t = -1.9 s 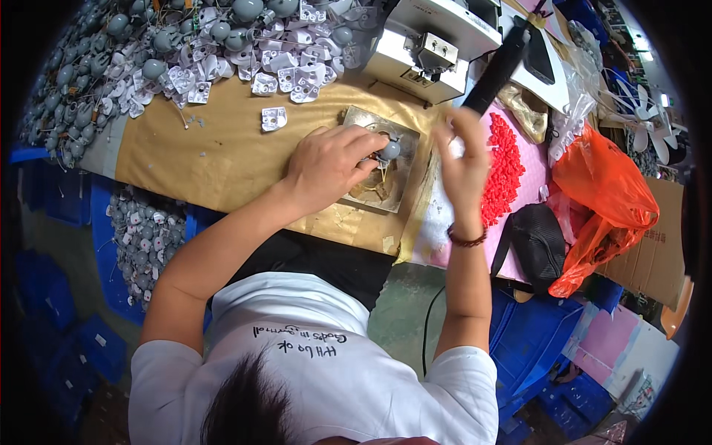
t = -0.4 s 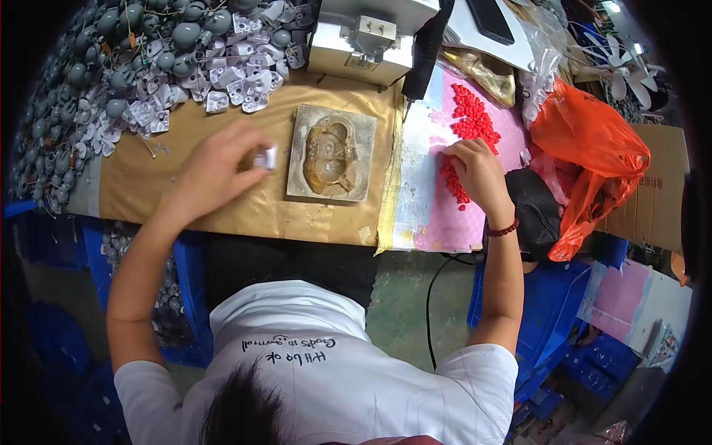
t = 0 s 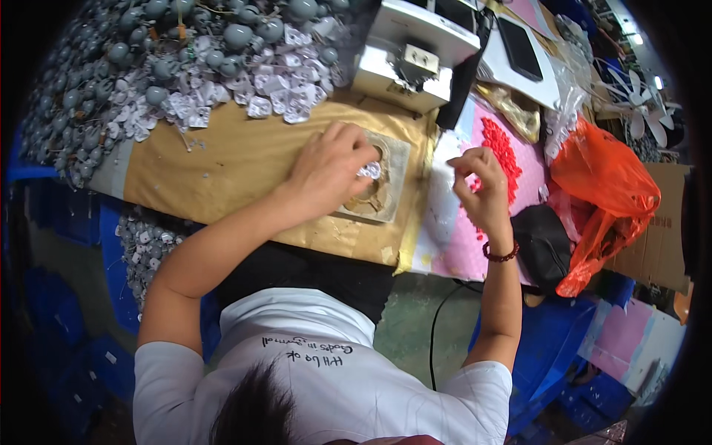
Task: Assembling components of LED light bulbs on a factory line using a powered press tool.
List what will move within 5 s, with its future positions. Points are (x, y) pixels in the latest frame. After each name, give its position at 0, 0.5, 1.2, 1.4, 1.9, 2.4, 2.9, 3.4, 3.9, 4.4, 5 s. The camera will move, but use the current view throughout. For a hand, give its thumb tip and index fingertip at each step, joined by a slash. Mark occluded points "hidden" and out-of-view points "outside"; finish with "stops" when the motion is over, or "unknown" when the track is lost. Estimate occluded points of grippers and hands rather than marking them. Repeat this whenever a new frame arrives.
wired pair of gray bulbs: hidden hidden (291, 5) (320, 81) (316, 162) (322, 222) (343, 212) (325, 175) (418, 166) (398, 148) (379, 156)
wired pair of gray bulbs: hidden hidden (288, 24) (339, 92) (330, 195) (284, 145) stops
wired pair of gray bulbs: hidden hidden outside (365, 90) (356, 101) (347, 111) stops
small red plastic piece: (449, 162) (417, 164) (366, 169) (366, 169) (366, 169) (366, 169) hidden hidden hidden hidden hidden
left hand: (365, 182)/(373, 161) (280, 75)/(282, 53) outside (329, 48)/(328, 44) (347, 120)/(338, 122) (334, 235)/(348, 197) (337, 235)/(348, 217) (327, 199)/(346, 175) (351, 189)/(368, 169) (354, 188)/(365, 171) (352, 188)/(362, 173)
right hand: (456, 178)/(452, 168) (377, 183)/(375, 173) (433, 153)/(438, 135) (426, 138)/(431, 117) (361, 128)/(361, 105) (383, 195)/(372, 182) (391, 187)/(369, 168) (390, 195)/(372, 173) (412, 177)/(416, 155) (399, 157)/(396, 139) (373, 169)/(390, 153)

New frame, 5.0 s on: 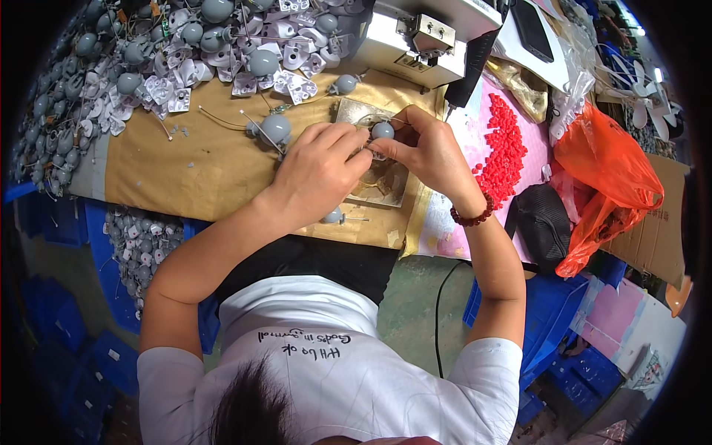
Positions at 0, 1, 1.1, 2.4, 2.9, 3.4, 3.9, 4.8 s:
black electric screwdriver: (472, 61) (576, 45) (572, 33) (536, 88) (540, 91) (535, 119) (537, 105) (482, 55)
wired pair of gray bulbs: (383, 132) (381, 134) (380, 134) (381, 136) (380, 136) (380, 140) (381, 137) (396, 126)
left hand: (354, 170)/(365, 153) (368, 154)/(378, 128) (368, 153)/(378, 128) (368, 151)/(376, 132) (368, 152)/(374, 135) (367, 153)/(375, 136) (368, 152)/(374, 130) (362, 151)/(385, 110)
right hand: (376, 147)/(394, 128) (536, 13)/(566, 2) (531, 1)/outside (425, 94)/(479, 21) (420, 97)/(478, 25) (390, 126)/(434, 62) (419, 116)/(464, 57) (440, 74)/(419, 66)

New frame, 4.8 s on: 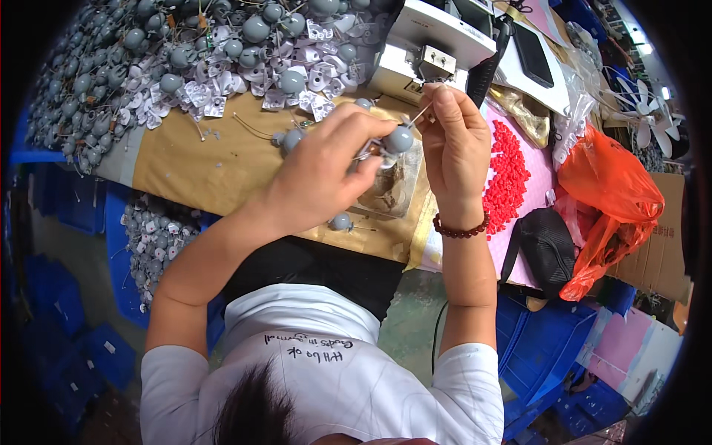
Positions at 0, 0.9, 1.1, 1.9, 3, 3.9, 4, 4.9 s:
white plastic housing: (320, 108) (329, 108) (327, 98) (380, 161) stops
wired pair of gray bulbs: (294, 141) (294, 141) (294, 141) (297, 144) (330, 187) (333, 156) (429, 172) (422, 150)
left hand: (370, 160)/(390, 125) (319, 121)/(330, 103) (322, 111)/(331, 92) (298, 162)/(315, 124) (340, 202)/(340, 172) (363, 190)/(385, 164) (365, 192)/(382, 166) (366, 188)/(379, 167)
right hand: (435, 96)/(419, 90) (488, 194)/(486, 190) (482, 194)/(481, 189) (383, 172)/(388, 165) (399, 184)/(395, 172) (410, 197)/(400, 177) (418, 187)/(415, 164) (421, 154)/(424, 138)

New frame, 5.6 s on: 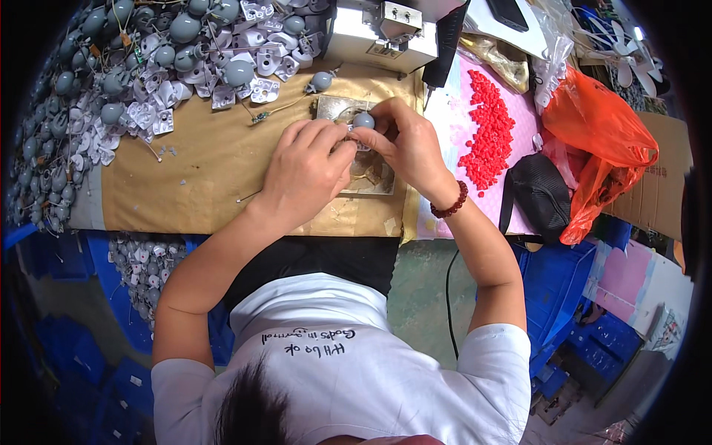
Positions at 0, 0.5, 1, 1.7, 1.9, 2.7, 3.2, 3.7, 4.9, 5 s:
black electric screwdriver: (446, 42) (446, 42) (539, 3) (495, 37) (499, 44) (516, 119) (481, 52) (447, 37) stops
white plastic housing: hidden hidden hidden hidden hidden hidden hidden hidden (152, 129) (285, 161)
left hand: (342, 164)/(352, 141) (352, 145)/(361, 121) (353, 148)/(358, 122) (354, 147)/(356, 123) (355, 146)/(356, 120) (352, 149)/(354, 131) (353, 146)/(353, 116) (355, 153)/(364, 128) (174, 132)/(166, 116) (273, 180)/(276, 164)
right hand: (353, 138)/(374, 112) (457, 26)/(472, 20) outside (395, 61)/outside (391, 72)/(432, 1) (376, 125)/(424, 57) (456, 40)/(462, 31) (383, 99)/(378, 100) (496, 146)/(494, 140) (486, 153)/(485, 147)

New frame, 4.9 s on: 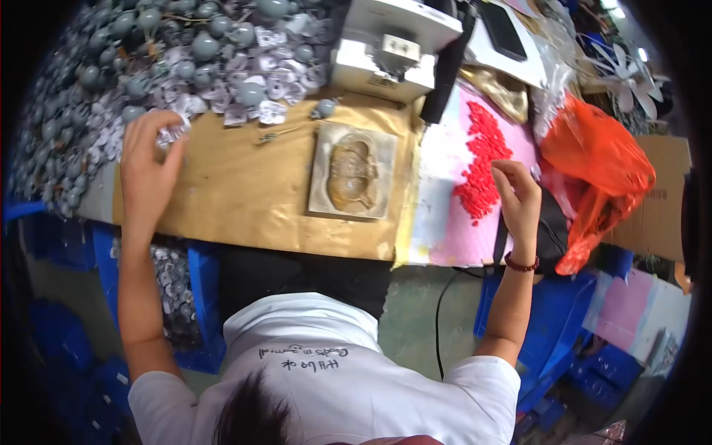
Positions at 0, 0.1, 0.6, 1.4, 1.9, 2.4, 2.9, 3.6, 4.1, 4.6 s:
white plastic housing: (171, 132) (288, 177) (354, 165) (350, 161) (350, 161) (350, 161) (350, 161) (356, 162) (351, 160) (357, 162)
wired pair of gray bulbs: (325, 108) (325, 108) (325, 108) (273, 128) (340, 199) (328, 202) (369, 183) (422, 160) (370, 153) (366, 146)
small red plastic piece: hidden (479, 179) (439, 160) (354, 163) (353, 164) (352, 164) hidden hidden hidden hidden
left hand: (191, 139)/(185, 123) (276, 194)/(280, 179) (353, 174)/(358, 153) (263, 94)/(261, 89) (350, 195)/(351, 199) (340, 214)/(341, 192) (333, 188)/(346, 160) (339, 185)/(352, 166) (337, 188)/(344, 173) (349, 170)/(353, 148)
right hand: (490, 177)/(489, 171) (480, 184)/(480, 178) (440, 167)/(444, 162) (368, 179)/(359, 163) (359, 219)/(360, 168) (374, 182)/(359, 162) (376, 191)/(357, 170) (410, 164)/(421, 148) (366, 164)/(372, 155) (358, 161)/(379, 137)

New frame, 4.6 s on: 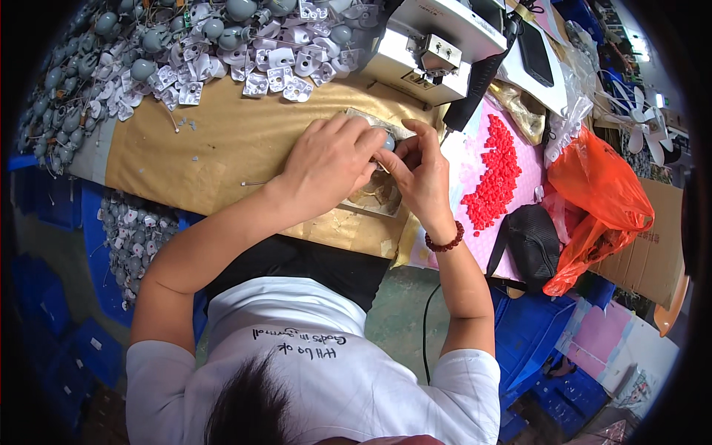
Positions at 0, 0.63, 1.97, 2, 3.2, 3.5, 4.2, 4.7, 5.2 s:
black electric screwdriver: (478, 80) (520, 87) (532, 114) (533, 118) (509, 96) (475, 77) stops
wired pair of gray bulbs: (386, 141) (388, 144) (383, 148) (383, 149) (389, 152) (391, 157) hidden hidden hidden
white plastic housing: hidden hidden hidden hidden hidden hidden hidden (261, 71) (252, 109)
white plastic housing: hidden hidden hidden hidden hidden hidden hidden (283, 78) (276, 120)
left hand: (366, 163)/(376, 142) (368, 162)/(374, 147) (368, 165)/(375, 144) (367, 165)/(374, 145) (370, 169)/(383, 144) (371, 170)/(383, 150) (136, 221)/(140, 202) (271, 100)/(275, 80) (236, 151)/(249, 134)
right hand: (376, 155)/(400, 134) (504, 76)/(519, 75) (424, 113)/(486, 57) (423, 115)/(484, 59) (506, 103)/(511, 96) (408, 145)/(408, 141) (444, 156)/(440, 151) (497, 167)/(498, 158) (495, 166)/(494, 159)

